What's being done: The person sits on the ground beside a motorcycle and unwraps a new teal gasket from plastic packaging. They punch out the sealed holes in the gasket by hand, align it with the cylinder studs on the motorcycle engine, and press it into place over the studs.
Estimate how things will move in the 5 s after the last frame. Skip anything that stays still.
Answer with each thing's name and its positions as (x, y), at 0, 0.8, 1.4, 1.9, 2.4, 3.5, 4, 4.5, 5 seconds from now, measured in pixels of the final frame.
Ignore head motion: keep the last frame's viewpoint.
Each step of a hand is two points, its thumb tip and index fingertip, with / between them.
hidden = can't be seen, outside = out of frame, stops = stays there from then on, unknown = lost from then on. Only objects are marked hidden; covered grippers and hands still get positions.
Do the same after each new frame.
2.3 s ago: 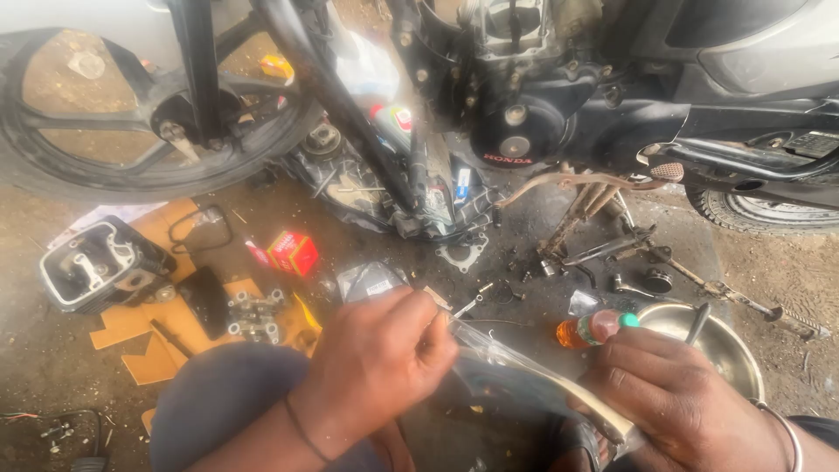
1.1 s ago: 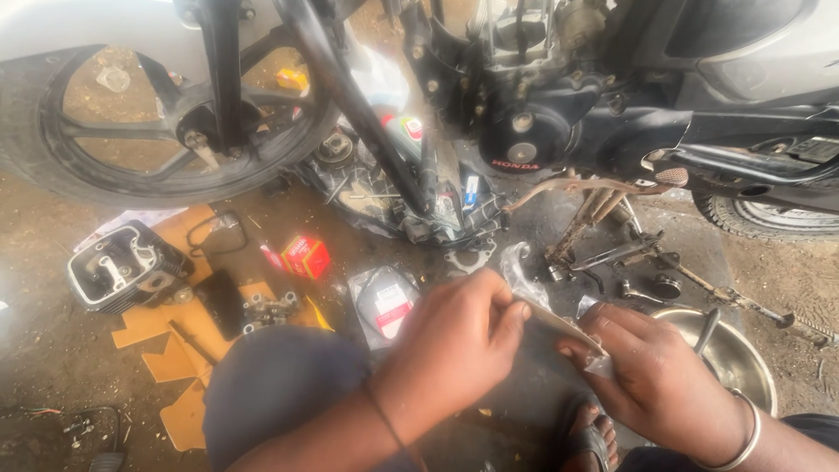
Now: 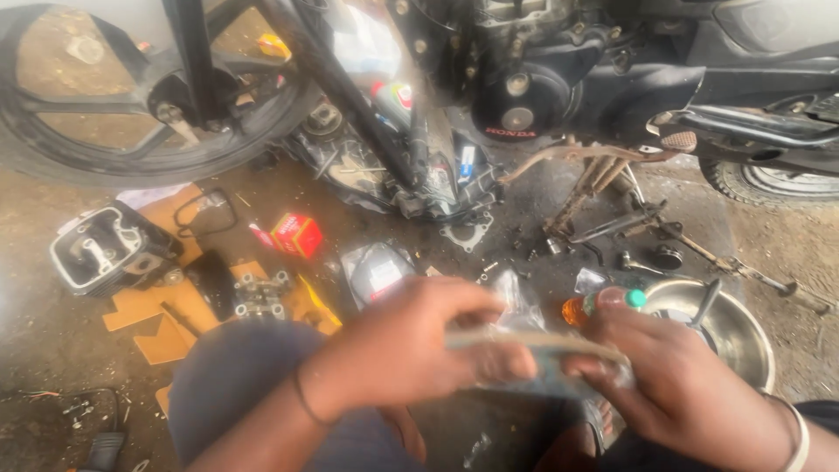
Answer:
clear plastic gasket packet with card backing: (537, 357) (513, 302) (494, 328) (496, 310) (505, 300) (507, 291) (524, 358) (533, 405) (536, 330)
left hand: (520, 345)/(506, 315) (500, 258)/(483, 273) (521, 265)/(515, 272) (491, 234)/(488, 244) (514, 236)/(508, 243) (482, 180)/(469, 195) (537, 322)/(574, 279) (528, 386)/(541, 329) (492, 288)/(489, 284)
right hand: (580, 379)/(591, 359) (548, 346)/(535, 329) (496, 344)/(505, 333) (526, 351)/(534, 339) (520, 321)/(505, 319) (523, 359)/(527, 347) (549, 356)/(546, 339) (545, 376)/(540, 369) (569, 281)/(556, 279)

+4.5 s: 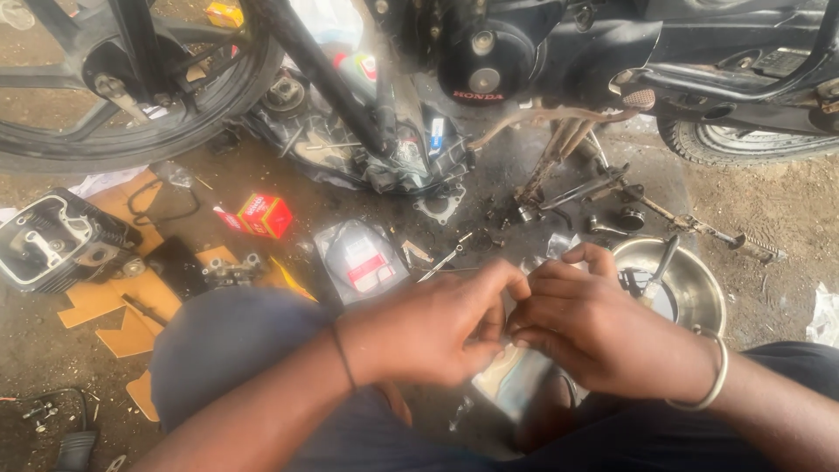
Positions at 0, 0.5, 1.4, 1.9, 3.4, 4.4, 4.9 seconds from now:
clear plastic gasket packet with card backing: (514, 374) (515, 300) (462, 271) (488, 307) (565, 424) (485, 432) (495, 439)
teal cylinder gasket: hidden (505, 307) (454, 284) (488, 314) hidden hidden hidden
left hand: (508, 355)/(520, 299) (470, 261)/(467, 257) (421, 217)/(418, 208) (486, 273)/(499, 202) (556, 399)/(530, 401) unknown
right hand: (524, 345)/(520, 339) (547, 250)/(534, 248) (535, 315)/(542, 296) (545, 320)/(547, 305) (624, 403)/(605, 406) (671, 464)/(644, 452) unknown

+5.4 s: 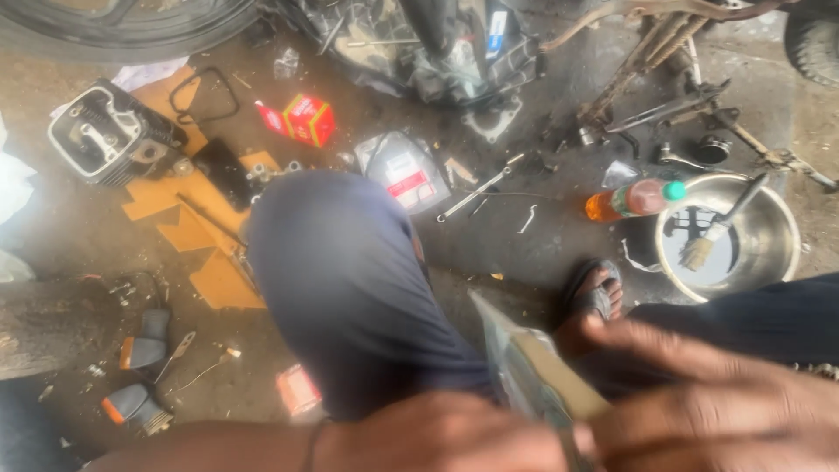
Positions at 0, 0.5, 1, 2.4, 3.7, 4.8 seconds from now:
clear plastic gasket packet with card backing: (531, 370) (540, 318) (536, 356) (600, 265) (555, 202) (535, 188)
teal cylinder gasket: hidden (526, 317) (522, 351) (584, 264) (539, 194) (521, 193)
left hand: outside (583, 435)/(563, 408) (573, 422)/(529, 431) (673, 364)/(639, 340) (550, 219)/(521, 238) (591, 248)/(563, 258)
right hand: outside (597, 395)/(602, 372) (596, 335)/(606, 321) (700, 198)/(673, 202) (659, 298)/(664, 255) (602, 279)/(597, 255)

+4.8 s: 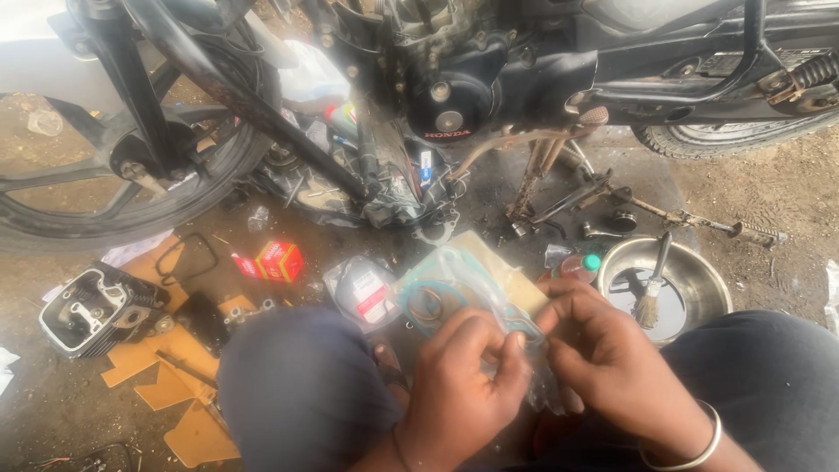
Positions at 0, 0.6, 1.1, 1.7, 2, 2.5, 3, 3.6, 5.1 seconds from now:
clear plastic gasket packet with card backing: (472, 288) (455, 294) (452, 273) (434, 258) (453, 222) (481, 230) (489, 259) (502, 287) (358, 232)
teal cylinder gasket: (461, 295) (449, 297) (464, 265) (452, 240) (466, 207) (485, 222) (504, 231) (524, 246) (572, 322)
left hand: (519, 339)/(498, 351) (509, 340)/(486, 353) (485, 290)/(472, 305) (488, 262)/(478, 244) (496, 232)/(494, 214) (501, 241)/(496, 237) (481, 271)/(479, 261) (471, 281)/(472, 278) (369, 286)/(359, 266)
right hand: (552, 357)/(541, 336) (540, 347)/(532, 339) (510, 257)/(531, 255) (508, 224)/(515, 219) (522, 198)/(525, 183) (500, 210)/(494, 207) (525, 221)/(514, 216) (566, 236)/(559, 230) (596, 309)/(596, 297)

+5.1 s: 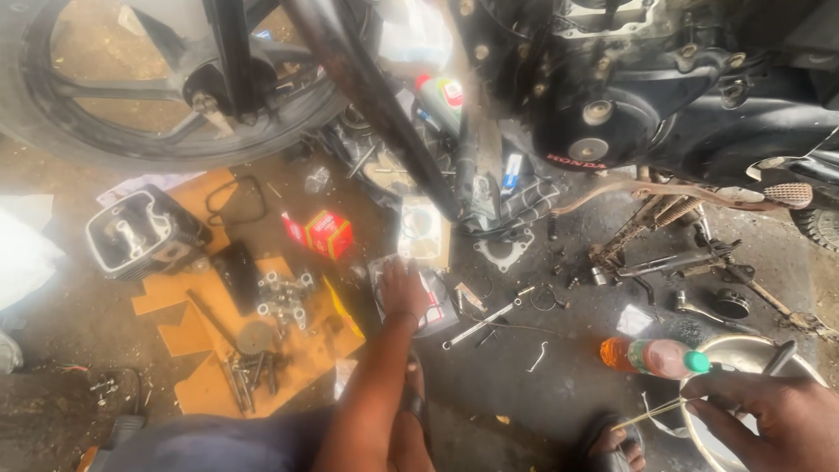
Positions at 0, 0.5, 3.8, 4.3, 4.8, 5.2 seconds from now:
teal cylinder gasket: (652, 412) (609, 322) hidden hidden hidden (792, 226)
small blue sealant tube: hidden hidden hidden (425, 167) (504, 295) (810, 240)
small white tube cap: hidden hidden hidden hidden (486, 290) (753, 220)
left hand: (415, 284)/(410, 259) (502, 230)/(530, 257) unknown
right hand: (689, 408)/(692, 393) (705, 343)/(694, 329) (454, 135)/(452, 108) (414, 170)/(419, 182) (517, 306)/(497, 277) (835, 265)/(786, 233)

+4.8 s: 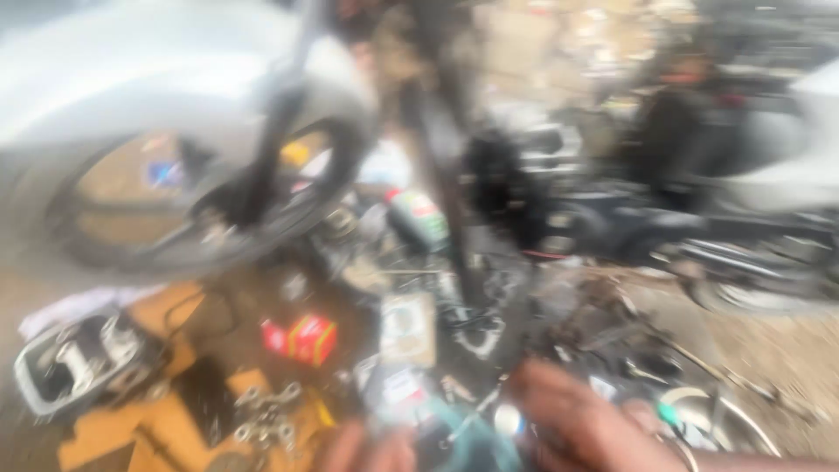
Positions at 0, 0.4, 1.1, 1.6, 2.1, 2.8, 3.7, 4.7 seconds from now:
teal cylinder gasket: hidden (710, 363) (708, 362) (661, 418) (664, 402) (645, 390) (623, 363) (605, 356)
small blue sealant tube: (522, 422) (718, 365) (701, 353) (695, 342) (664, 333) (650, 343) (657, 368) (641, 358)
small white tube cap: (506, 420) (684, 353) (643, 342) (617, 335) (647, 334) (632, 332) (594, 299) (571, 294)
right hand: (534, 430)/(513, 406) (736, 382)/(702, 359) (710, 389)/(688, 334) (719, 365)/(724, 337) (686, 357)/(680, 332) (688, 379)/(669, 343) (687, 390)/(676, 367) (670, 382)/(662, 360)

